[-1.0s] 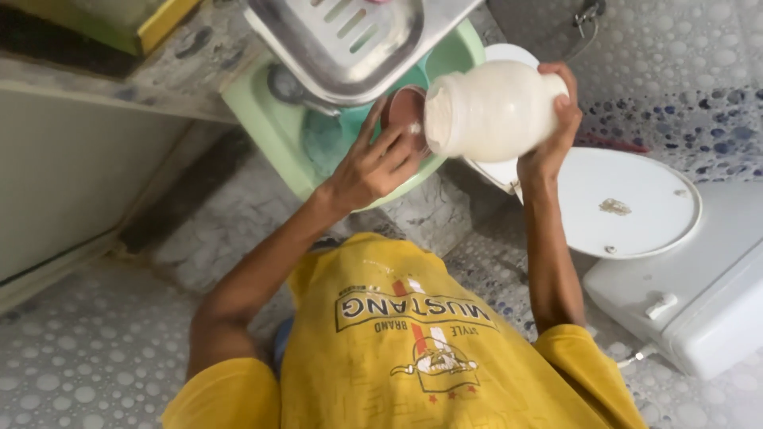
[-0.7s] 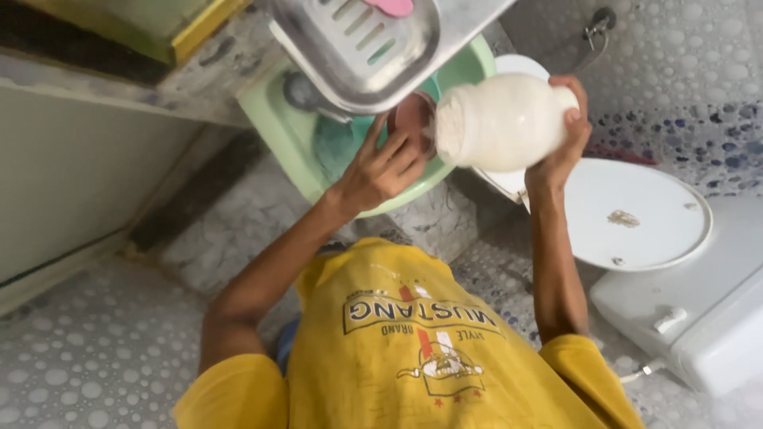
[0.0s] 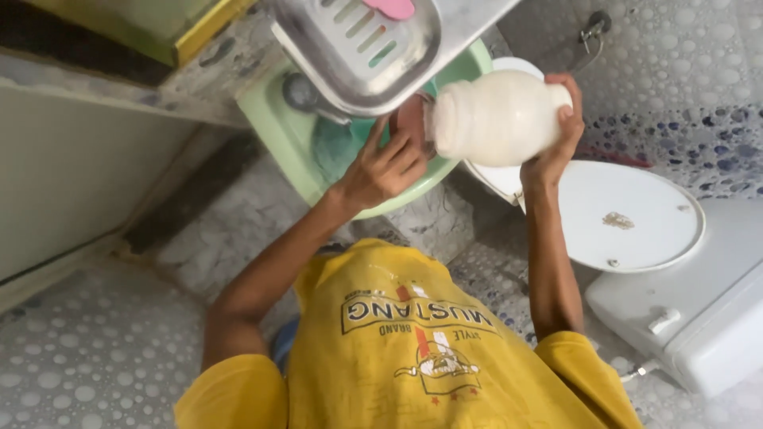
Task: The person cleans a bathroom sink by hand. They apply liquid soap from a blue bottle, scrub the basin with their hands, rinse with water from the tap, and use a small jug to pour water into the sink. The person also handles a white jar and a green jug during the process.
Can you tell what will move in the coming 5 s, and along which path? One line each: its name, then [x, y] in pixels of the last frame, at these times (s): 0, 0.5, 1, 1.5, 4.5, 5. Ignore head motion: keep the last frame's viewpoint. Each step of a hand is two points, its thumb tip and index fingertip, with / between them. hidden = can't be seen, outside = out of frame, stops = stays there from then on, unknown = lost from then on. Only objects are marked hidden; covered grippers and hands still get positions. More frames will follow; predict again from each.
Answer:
white plastic jar: [501, 118] [524, 122] [495, 138] [471, 161] hidden hidden
brown round jar lid: [411, 122] [414, 130] [418, 95] [476, 133] hidden hidden
left hand: [420, 162]/[419, 157] [411, 142]/[420, 135] [399, 96]/[401, 96] [502, 163]/[509, 103] outside [309, 197]/[310, 179]
right hand: [570, 114]/[553, 81] [583, 123]/[563, 100] [538, 147]/[517, 122] [502, 160]/[480, 128] outside [405, 134]/[407, 109]

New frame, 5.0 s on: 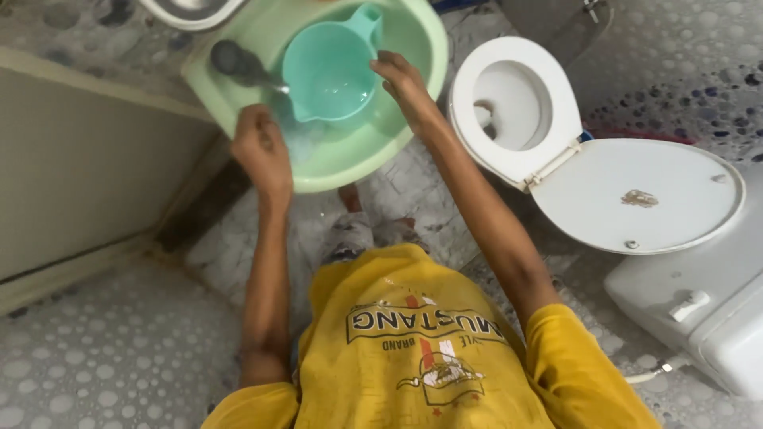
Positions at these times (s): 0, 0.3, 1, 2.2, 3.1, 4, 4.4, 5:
teal plastic jug: [330, 72] [339, 85] [351, 99] [478, 102] [486, 132] [494, 135] [497, 133] [490, 129]
light blue scrub cloth: [302, 141] [319, 144] hidden [332, 90] [347, 148] [404, 150] [403, 44] [329, 174]
left hand: [284, 121]/[284, 103] [311, 150]/[313, 135] [377, 114]/[385, 103] [355, 128]/[342, 88] [352, 154]/[347, 118] [398, 176]/[406, 140] [403, 62]/[403, 45] [346, 195]/[343, 176]
right hand: [376, 62]/[386, 48] [370, 62]/[377, 45] [391, 81]/[392, 62] [527, 105]/[538, 83] [520, 140]/[531, 127] [526, 146]/[536, 134] [530, 149]/[541, 135] [523, 138]/[535, 122]

